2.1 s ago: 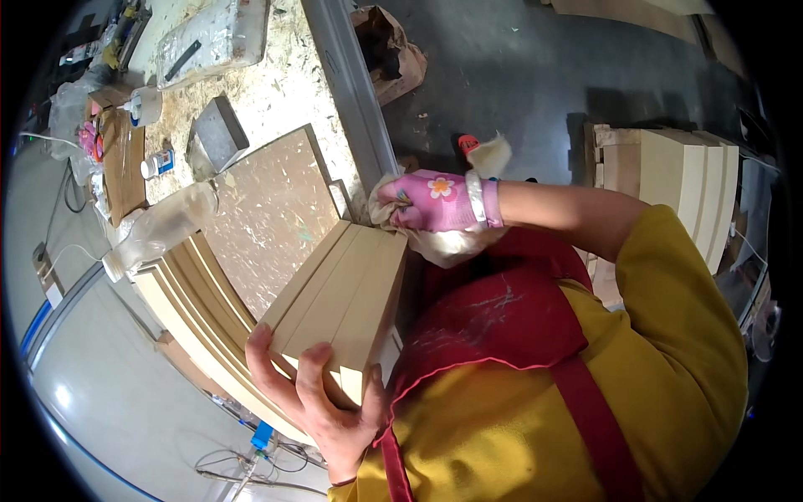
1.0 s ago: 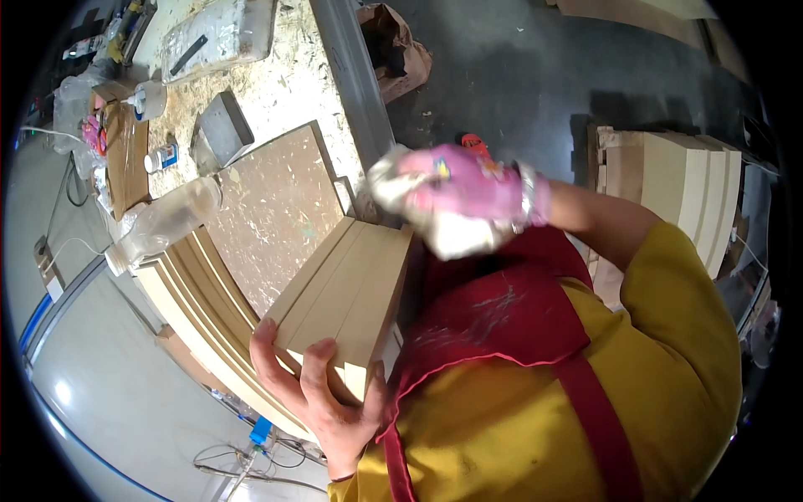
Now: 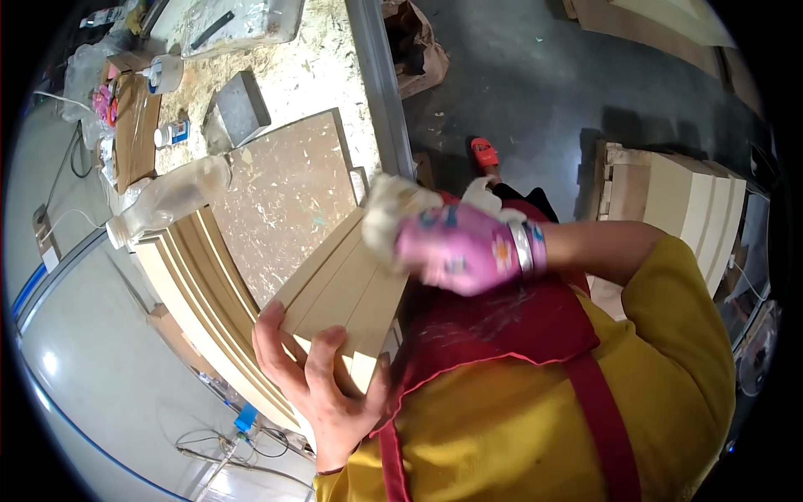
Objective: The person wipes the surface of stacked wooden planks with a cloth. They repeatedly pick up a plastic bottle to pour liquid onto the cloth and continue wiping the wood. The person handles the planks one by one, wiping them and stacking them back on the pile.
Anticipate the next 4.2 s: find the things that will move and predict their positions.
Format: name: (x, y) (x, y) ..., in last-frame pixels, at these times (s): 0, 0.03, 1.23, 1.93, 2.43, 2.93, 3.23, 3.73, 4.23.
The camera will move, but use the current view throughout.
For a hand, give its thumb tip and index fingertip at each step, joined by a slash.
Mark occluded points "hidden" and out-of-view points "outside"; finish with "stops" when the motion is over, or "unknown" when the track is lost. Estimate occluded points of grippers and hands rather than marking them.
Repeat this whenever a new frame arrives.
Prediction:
white wiping cloth: (395, 213) (375, 241) (372, 187) (341, 162) (282, 187) stops
bundle of pale wooden planks: (348, 291) (334, 307) (344, 297) (336, 308) (341, 360) (354, 304) (339, 389) (350, 380) (381, 384)
left hand: (379, 361)/(337, 333) (379, 360)/(335, 332) (386, 359)/(287, 324) (389, 350)/(303, 313) (402, 332)/(289, 315) (313, 497)/(303, 491) (342, 461)/(335, 441) (334, 441)/(328, 432) (342, 437)/(336, 428)
right hand: (420, 280)/(406, 269) (414, 305)/(400, 297) (405, 228)/(376, 219) (348, 181)/(323, 169) (436, 99)/(394, 94) (414, 77)/(371, 93) (436, 45)/(393, 69) (404, 49)/(378, 61) (400, 113)/(391, 109)

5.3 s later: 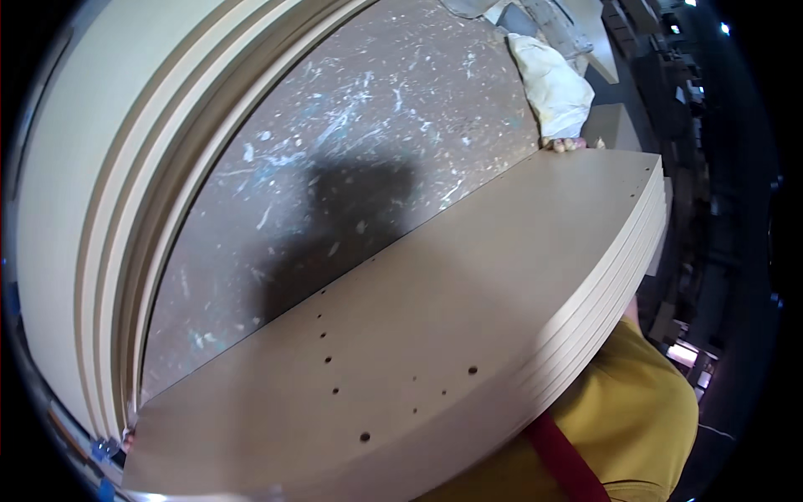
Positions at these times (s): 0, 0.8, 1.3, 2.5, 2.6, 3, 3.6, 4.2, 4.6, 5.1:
bundle of pale wooden planks: (420, 339) (416, 299) (419, 341) (315, 360) (323, 269) (302, 274) (247, 332) (262, 372) (390, 189) (439, 82)
left hand: (132, 429)/(133, 410) (184, 486)/(186, 461) (232, 500)/(247, 479) outside outside (283, 471)/(175, 463) (271, 457)/(163, 458) outside (365, 349)/(240, 241) (471, 197)/(468, 28)
right hand: (597, 160)/(570, 159) (572, 109)/(537, 121) (593, 88)/(570, 103) (537, 4)/(526, 39) (550, 7)/(535, 40) outside (468, 261)/(364, 75) (440, 270)/(314, 117) (489, 191)/(467, 58) (567, 13)/outside

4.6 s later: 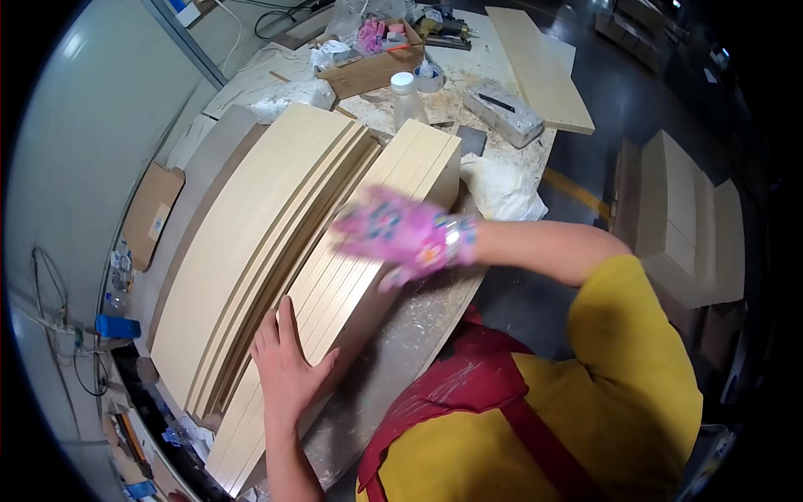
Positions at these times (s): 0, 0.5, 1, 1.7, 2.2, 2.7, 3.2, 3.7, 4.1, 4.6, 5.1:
white wiping cloth: (502, 188) (502, 188) (502, 188) (507, 168) (454, 179) (447, 198) (522, 181) (503, 157) (512, 161) (481, 164) (482, 172)
bundle of pale wooden planks: (345, 289) (369, 236) (396, 237) (382, 249) (367, 262) (375, 245) (388, 241) stops
clear plastic bottle with white cap: (408, 104) (408, 104) (408, 104) (408, 104) (408, 104) (408, 104) (408, 104) (418, 114) (441, 99) (446, 101) (436, 96)
left hand: (332, 354)/(282, 300) (380, 287)/(342, 221) (381, 322)/(336, 252) (361, 339)/(309, 269) (374, 325)/(308, 268) (373, 316)/(320, 253) (366, 285)/(301, 254) (394, 135)/(367, 106) (423, 133)/(417, 103) (418, 119)/(443, 109) (417, 109)/(432, 107)
right hand: (386, 283)/(342, 235) (447, 138)/(424, 132) (444, 179)/(426, 165) (512, 184)/(508, 152) (472, 209)/(468, 172) (464, 218)/(457, 198) (520, 167)/(517, 151) (516, 128)/(507, 118) (525, 137)/(511, 132) (490, 141)/(476, 133) (496, 148)/(479, 144)

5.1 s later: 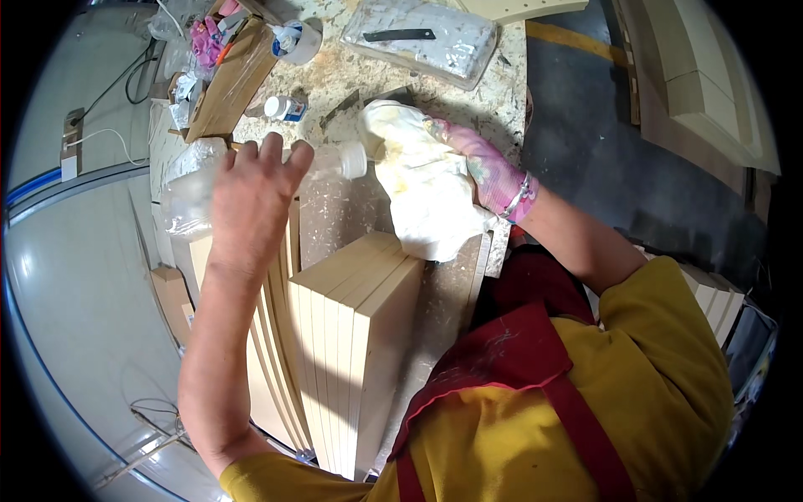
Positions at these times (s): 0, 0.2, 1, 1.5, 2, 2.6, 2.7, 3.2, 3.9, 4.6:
white wiping cloth: (424, 182) (424, 185) (435, 187) (430, 189) (444, 171) (478, 202) (472, 205) (398, 254) (422, 244) (486, 175)
clear plastic bottle with white cap: (263, 183) (268, 177) (294, 167) (286, 173) (320, 127) (291, 124) stops
left hand: (274, 173)/(290, 153) (278, 171)/(298, 147) (304, 162)/(325, 143) (295, 163)/(306, 155) (321, 146)/(309, 113) (277, 162)/(230, 135) (288, 249)/(213, 200) (375, 356)/(294, 314) (372, 357)/(286, 313) (381, 363)/(290, 320)
right hand: (433, 124)/(403, 129) (435, 131)/(414, 135) (441, 138)/(423, 139) (433, 135)/(412, 141) (465, 103)/(445, 111) (500, 159)/(474, 156) (488, 180)/(458, 167) (414, 296)/(405, 284) (431, 266)/(421, 260) (497, 170)/(478, 143)

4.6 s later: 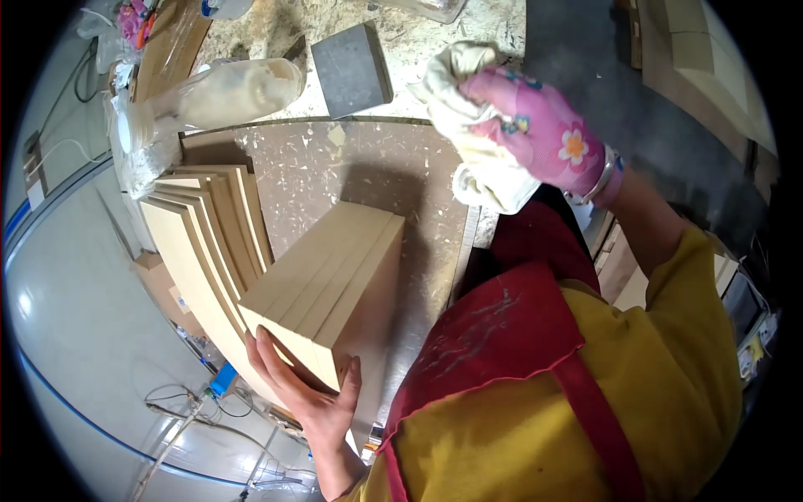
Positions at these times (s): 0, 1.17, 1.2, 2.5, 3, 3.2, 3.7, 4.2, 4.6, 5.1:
white wiping cloth: (470, 132) (462, 217) (454, 205) (424, 289) (390, 299) (369, 279) (379, 331) (453, 235) (461, 282) (502, 220)
bundle of pale wooden planks: (326, 307) (356, 318) (356, 319) (407, 375) (415, 380) (373, 428) (392, 415) (441, 353) (429, 365) (426, 337)
left hand: (360, 362)/(255, 330) (397, 378)/(284, 349) (396, 377)/(289, 348) (454, 395)/(362, 380) (472, 401)/(381, 371) (458, 407)/(382, 383) (398, 426)/(365, 417) (398, 426)/(350, 412) (414, 418)/(373, 410) (414, 429)/(367, 413)
right hand: (485, 125)/(459, 91) (444, 198)/(425, 175) (435, 190)/(416, 166) (457, 317)/(433, 300) (383, 288)/(351, 249) (357, 281)/(342, 254) (393, 343)/(389, 326) (424, 239)/(413, 209) (492, 268)/(479, 228) (508, 250)/(490, 225)

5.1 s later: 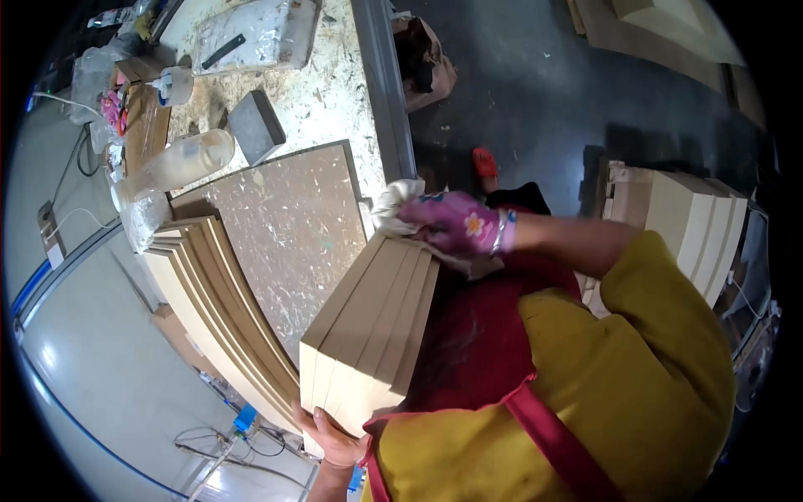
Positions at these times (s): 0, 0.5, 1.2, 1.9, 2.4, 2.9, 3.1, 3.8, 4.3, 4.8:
white wiping cloth: (404, 216) (390, 219) (384, 211) (451, 277) (405, 231) (405, 229) (416, 227) (417, 239) (370, 310) (305, 346)
bundle of pale wooden planks: (364, 336) (363, 341) (369, 350) (359, 337) (364, 339) (369, 339) (367, 338) (356, 339) (338, 367) (350, 387)
left hand: (372, 429)/(314, 407) (373, 429)/(312, 408) (362, 417)/(314, 410) (373, 430)/(309, 410) (367, 429)/(311, 410) (366, 419)/(311, 408) (374, 420)/(313, 408) (375, 424)/(309, 405) (367, 416)/(312, 400) (372, 406)/(319, 391)
right hand: (421, 242)/(390, 223) (411, 232)/(385, 219) (416, 235)/(386, 213) (437, 254)/(422, 243) (406, 250)/(393, 231) (413, 237)/(399, 223) (400, 229)/(382, 206) (436, 291)/(416, 276) (412, 354)/(395, 345) (394, 370)/(348, 374)

